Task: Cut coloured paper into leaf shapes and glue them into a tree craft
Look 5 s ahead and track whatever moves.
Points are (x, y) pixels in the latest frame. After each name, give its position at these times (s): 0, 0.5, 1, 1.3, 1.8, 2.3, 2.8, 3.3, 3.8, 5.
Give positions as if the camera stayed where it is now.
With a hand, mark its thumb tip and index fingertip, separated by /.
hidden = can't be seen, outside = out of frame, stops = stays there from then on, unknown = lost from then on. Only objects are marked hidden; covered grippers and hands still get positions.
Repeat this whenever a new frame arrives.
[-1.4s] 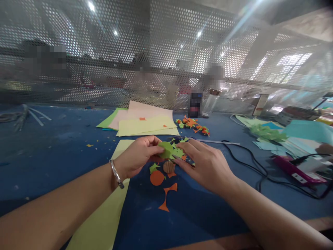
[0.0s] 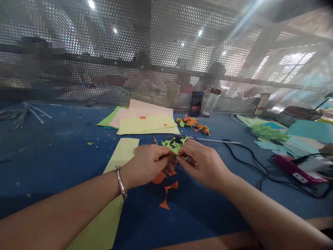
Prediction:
green paper circle: (172, 154) (173, 154) (176, 153) (178, 153) (172, 158) (174, 156) (170, 150) (171, 149) (170, 138) (168, 142)
left hand: (172, 160)/(178, 166) (175, 160)/(176, 166) (173, 159)/(173, 163) (175, 158)/(174, 161) (171, 165)/(168, 165) (171, 165)/(164, 165) (163, 156)/(158, 156) (164, 156)/(160, 157) (169, 144)/(167, 150) (173, 144)/(168, 148)
right hand: (180, 157)/(181, 161) (181, 157)/(182, 161) (180, 159)/(186, 162) (183, 160)/(186, 162) (182, 164)/(185, 166) (181, 163)/(186, 165) (178, 173)/(177, 177) unknown

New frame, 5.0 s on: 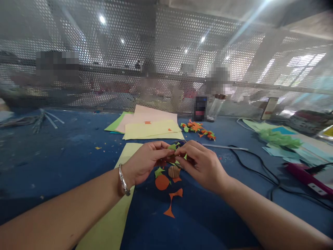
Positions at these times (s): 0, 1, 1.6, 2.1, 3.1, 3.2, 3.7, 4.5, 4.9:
green paper circle: (173, 148) (178, 148) (178, 148) (176, 151) (179, 155) (179, 155) (179, 154) (180, 156) (181, 156)
left hand: (178, 150)/(173, 154) (182, 153)/(180, 153) (182, 153)/(178, 155) (180, 156)/(177, 158) (179, 151)/(179, 154) (179, 150)/(179, 155) (181, 153)/(176, 155) (183, 157)/(181, 152) (180, 153)/(181, 149)
right hand: (181, 158)/(177, 159) (180, 153)/(181, 154) (179, 152)/(179, 152) (180, 154)/(180, 156) (182, 154)/(182, 157) (182, 154)/(182, 157) (181, 154)/(182, 157) (182, 154)/(186, 159) (185, 153)/(187, 158)

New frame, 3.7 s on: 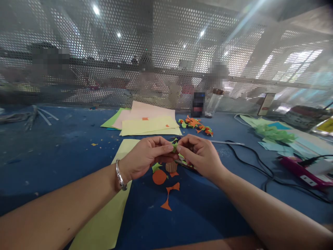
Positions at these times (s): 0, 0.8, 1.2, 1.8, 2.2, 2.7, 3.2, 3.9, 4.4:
green paper circle: (175, 147) (175, 150) (177, 150) (171, 167) stops
orange paper circle: (159, 177) (159, 177) (159, 177) (161, 178) (165, 163) (169, 151) (172, 149) (171, 150) (170, 154)
left hand: (177, 147)/(172, 150) (179, 151)/(177, 147) (176, 147)/(177, 144) (161, 180)/(161, 175) (172, 163)/(170, 162) (175, 152)/(170, 151) (177, 155)/(177, 152) (176, 154)/(175, 152) (173, 157)/(170, 161)
right hand: (178, 148)/(179, 151) (179, 148)/(182, 153) (181, 147)/(183, 153) (180, 166)/(180, 169) (179, 165)/(181, 168) (176, 158)/(172, 158) (178, 153)/(177, 153) (177, 153)/(178, 153) (175, 155)/(177, 157)

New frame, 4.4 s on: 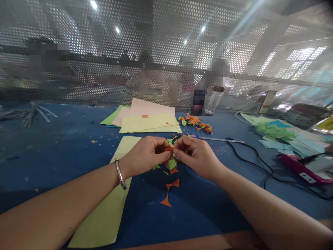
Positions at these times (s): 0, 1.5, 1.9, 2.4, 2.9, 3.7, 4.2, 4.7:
left hand: (172, 154)/(169, 159) (175, 141)/(173, 145) (176, 153)/(174, 149) (178, 155)/(170, 154) (176, 155)/(172, 149) (177, 151)/(168, 145) (176, 151)/(171, 145) (172, 152)/(170, 144)

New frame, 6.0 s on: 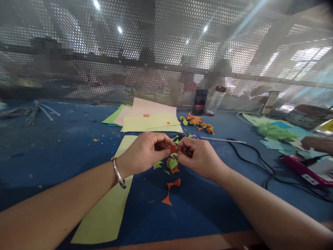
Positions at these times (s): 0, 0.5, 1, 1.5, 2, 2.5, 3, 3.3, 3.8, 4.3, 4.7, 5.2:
green paper circle: (173, 164) (173, 164) (173, 164) (173, 164) (173, 164) (173, 164) (173, 164) (173, 164) (173, 165) (169, 152) (176, 142) (176, 142)
orange paper circle: (173, 149) (170, 142) (174, 147) (177, 146) (175, 146) (176, 146) (175, 147) (175, 148) (178, 144) (177, 144) stops
left hand: (175, 152)/(175, 150) (178, 146)/(173, 144) (178, 145)/(178, 145) (180, 151)/(179, 145) (180, 151)/(178, 146) (181, 150)/(176, 148) (183, 152)/(178, 151) (182, 151)/(175, 157) (180, 167)/(175, 160) (169, 157)/(172, 158) (173, 150)/(173, 149) (177, 145)/(171, 140)
right hand: (181, 156)/(183, 157) (179, 152)/(174, 150) (178, 151)/(178, 152) (180, 148)/(179, 149) (179, 148)/(180, 148) (179, 147)/(179, 145) (180, 150)/(181, 150) (180, 150)/(181, 151) (182, 146)/(185, 147) (182, 147)/(185, 148) stops

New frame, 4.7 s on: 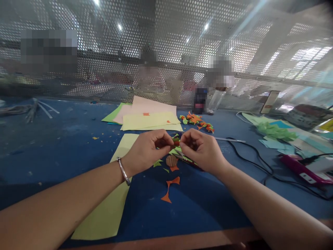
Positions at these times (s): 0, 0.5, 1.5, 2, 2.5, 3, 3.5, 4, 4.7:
green paper circle: (175, 140) (175, 140) (176, 140) (175, 141) (175, 140) (172, 140) (175, 138) (171, 134) (158, 124)
orange paper circle: (176, 143) (176, 144) (177, 144) (175, 147) (174, 146) (171, 146) (173, 143) (167, 139) (157, 130)
left hand: (173, 148)/(173, 147) (177, 143)/(171, 138) (176, 142)/(170, 138) (176, 147)/(170, 135) (176, 145)/(167, 132) (176, 144)/(163, 134) (172, 144)/(174, 142) (169, 139)/(168, 137) (159, 128)/(154, 128)
right hand: (182, 148)/(183, 148) (180, 147)/(183, 148) (180, 146)/(181, 145) (181, 146)/(182, 146) (178, 147)/(180, 148) (178, 145)/(179, 148) (180, 139)/(181, 147) (183, 135)/(184, 142) (194, 143)/(201, 142)

